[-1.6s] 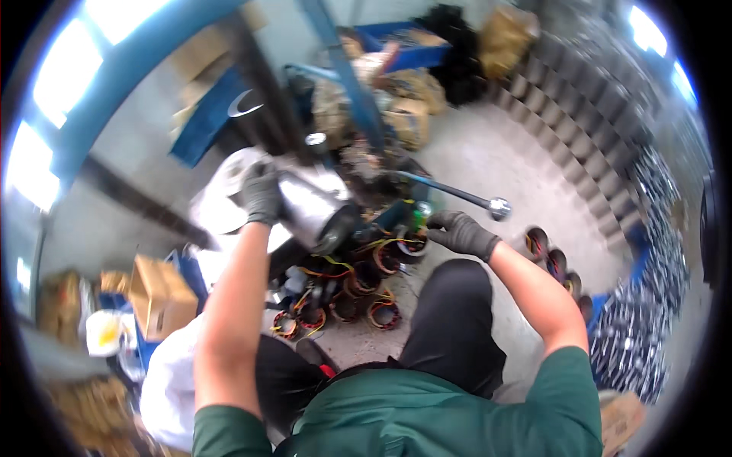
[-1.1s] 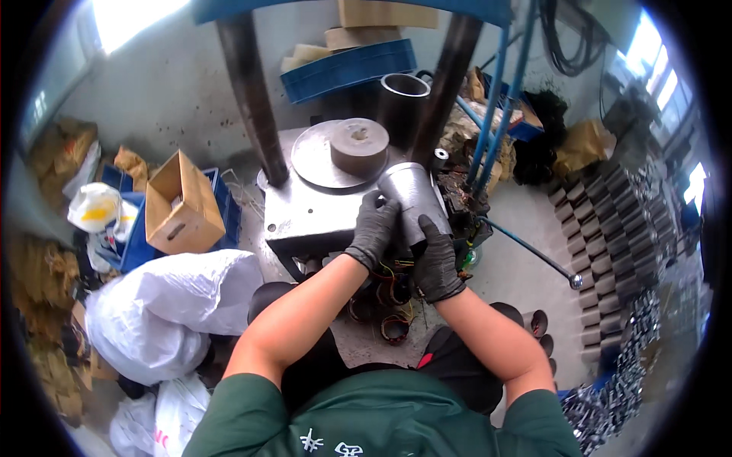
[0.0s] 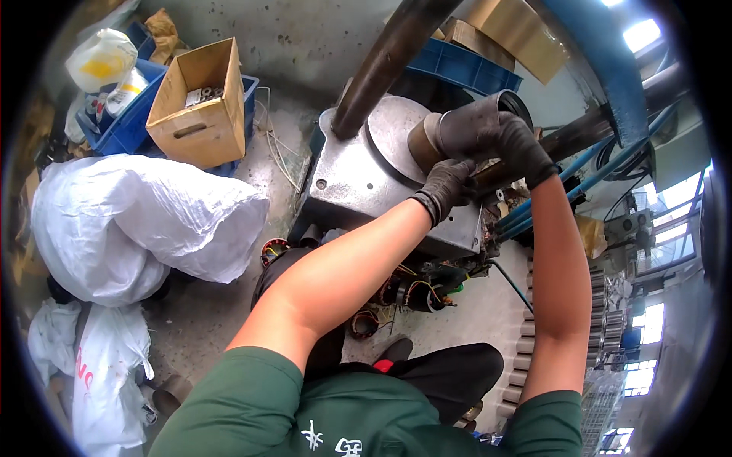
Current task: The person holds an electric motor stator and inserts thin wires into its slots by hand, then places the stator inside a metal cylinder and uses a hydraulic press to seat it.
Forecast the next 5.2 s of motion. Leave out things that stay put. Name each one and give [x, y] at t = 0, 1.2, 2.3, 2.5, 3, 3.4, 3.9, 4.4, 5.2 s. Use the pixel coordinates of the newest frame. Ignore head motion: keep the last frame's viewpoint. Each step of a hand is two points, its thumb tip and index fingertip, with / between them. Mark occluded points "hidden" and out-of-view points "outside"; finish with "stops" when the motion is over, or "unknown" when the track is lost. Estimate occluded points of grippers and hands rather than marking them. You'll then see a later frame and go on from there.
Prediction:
steel cylinder housing: [480, 127] [467, 121] stops
motor stator with red windings and lead wires: hidden hidden [461, 242] [467, 243] [473, 236] [458, 223] [446, 198] [434, 187] [446, 207]
thin metal rod tool: hidden hidden hidden hidden hidden hidden hidden [488, 240] [509, 262]
left hand: [471, 154]/[476, 167] [434, 147]/[421, 139] [456, 226]/[449, 201] [467, 271]/[460, 203] [470, 275]/[472, 196] [449, 235]/[448, 193] [426, 203]/[431, 167] [424, 199]/[418, 173] [436, 217]/[432, 195]
right hand: [481, 140]/[477, 139] [333, 275]/[327, 248] [494, 232]/[477, 223] [488, 238]/[479, 229] [487, 240]/[478, 228] [487, 225]/[472, 218] [471, 215]/[482, 207] [496, 232]/[492, 215] [514, 266]/[507, 248]

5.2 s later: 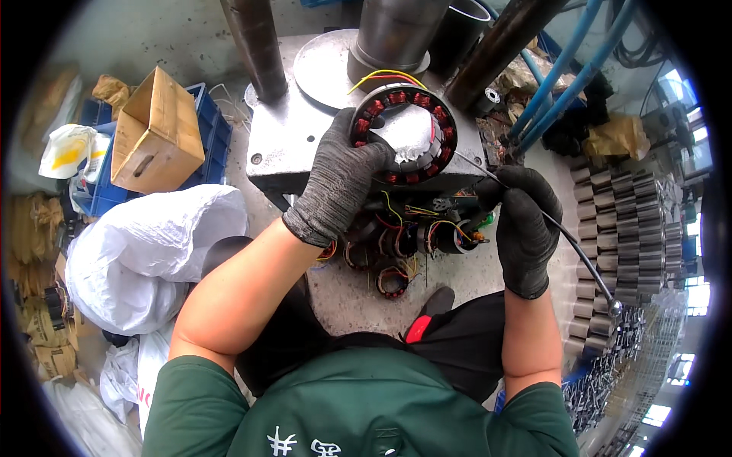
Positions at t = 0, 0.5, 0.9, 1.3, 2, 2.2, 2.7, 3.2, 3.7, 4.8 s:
motor stator with red windings and lead wires: [403, 134] [413, 146] [407, 145] [404, 142] [407, 148] [409, 152] [419, 161] [410, 168] [412, 171] [388, 146]
thin metal rod tool: [509, 189] [503, 189] [493, 202] [502, 174] [502, 178] [519, 180] [514, 182] [479, 203] [536, 196] [514, 225]
left hand: [389, 151]/[382, 125] [395, 160]/[391, 127] [395, 159]/[383, 127] [388, 153]/[387, 126] [391, 159]/[392, 136] [389, 162]/[390, 133] [399, 166]/[399, 127] [407, 177]/[395, 142] [392, 176]/[395, 139] [370, 153]/[365, 107]
right hand: [518, 194]/[502, 168] [499, 188]/[490, 170] [478, 195]/[471, 181] [514, 173]/[497, 159] [519, 177]/[500, 165] [526, 175]/[508, 160] [507, 174]/[491, 164] [449, 185]/[446, 179] [511, 157]/[500, 146] [491, 209]/[481, 190]

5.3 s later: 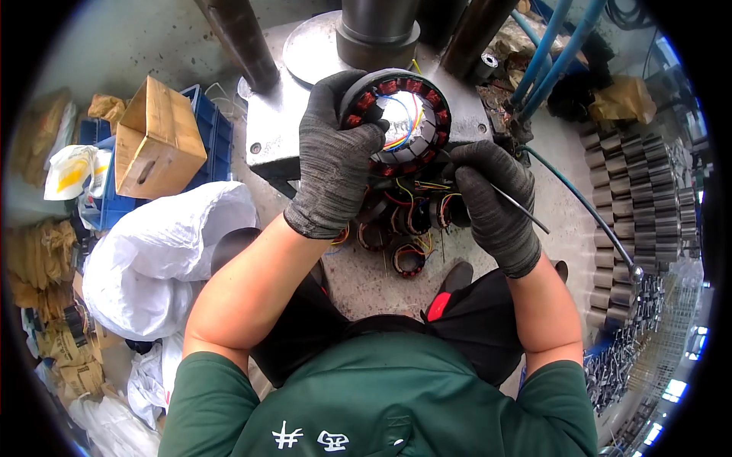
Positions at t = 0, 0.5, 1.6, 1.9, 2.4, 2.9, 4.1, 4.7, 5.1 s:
motor stator with red windings and lead wires: [395, 121] [393, 124] [390, 125] [385, 121] [387, 122] [383, 118] [386, 123] [370, 120] [377, 124]
thin metal rod tool: [494, 187] [489, 180] [486, 187] [493, 182] [493, 181] [451, 206] [466, 187] [480, 181] [499, 168]
left hand: [373, 134]/[363, 78] [380, 131]/[365, 80] [383, 131]/[365, 86] [368, 127]/[359, 78] [369, 135]/[358, 81] [372, 132]/[356, 82] [380, 138]/[363, 88] [356, 132]/[348, 85] [355, 135]/[351, 87]
right hand: [460, 173]/[452, 160] [451, 169]/[445, 159] [454, 168]/[441, 159] [469, 165]/[451, 154] [469, 169]/[452, 154] [423, 175]/[419, 160] [435, 168]/[425, 157] [453, 172]/[441, 155] [476, 161]/[464, 144]

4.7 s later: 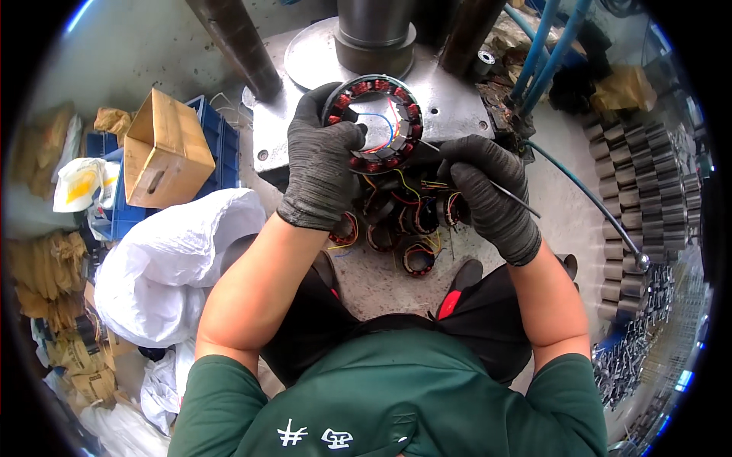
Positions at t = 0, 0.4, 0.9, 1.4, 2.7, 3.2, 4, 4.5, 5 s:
motor stator with red windings and lead wires: [372, 123] [378, 126] [389, 130] [390, 142] [419, 123] [385, 120] [391, 126] stops
thin metal rod tool: [480, 177] [498, 163] [495, 163] [467, 175] [480, 161] [506, 141] [501, 156] [501, 157] [503, 165]
left hand: [359, 135]/[348, 90] [358, 138]/[351, 92] [368, 144]/[363, 93] [381, 152]/[374, 102] [411, 138]/[385, 95] [373, 141]/[373, 115] [375, 140]/[377, 137] stops
right hand: [454, 169]/[442, 153] [475, 157]/[463, 142] [465, 156]/[455, 145] [443, 164]/[438, 156] [437, 152]/[435, 137] [509, 136]/[484, 122] [506, 151]/[478, 136] [502, 152]/[476, 140] [499, 158]/[475, 146]

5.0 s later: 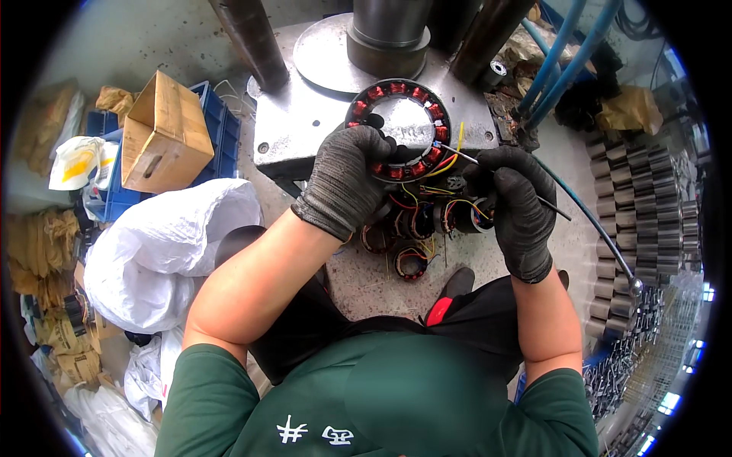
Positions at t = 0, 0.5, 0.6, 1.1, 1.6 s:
thin metal rod tool: [508, 179] [502, 173] [499, 171] [501, 194] [498, 185]
left hand: [382, 143]/[385, 137] [379, 146]/[386, 143] [381, 143]/[385, 141] [388, 142]/[394, 140] [386, 142]/[390, 115]
right hand: [505, 172]/[481, 157] [503, 170]/[478, 155] [504, 166]/[478, 153] [499, 193]/[478, 177] [496, 180]/[477, 163]

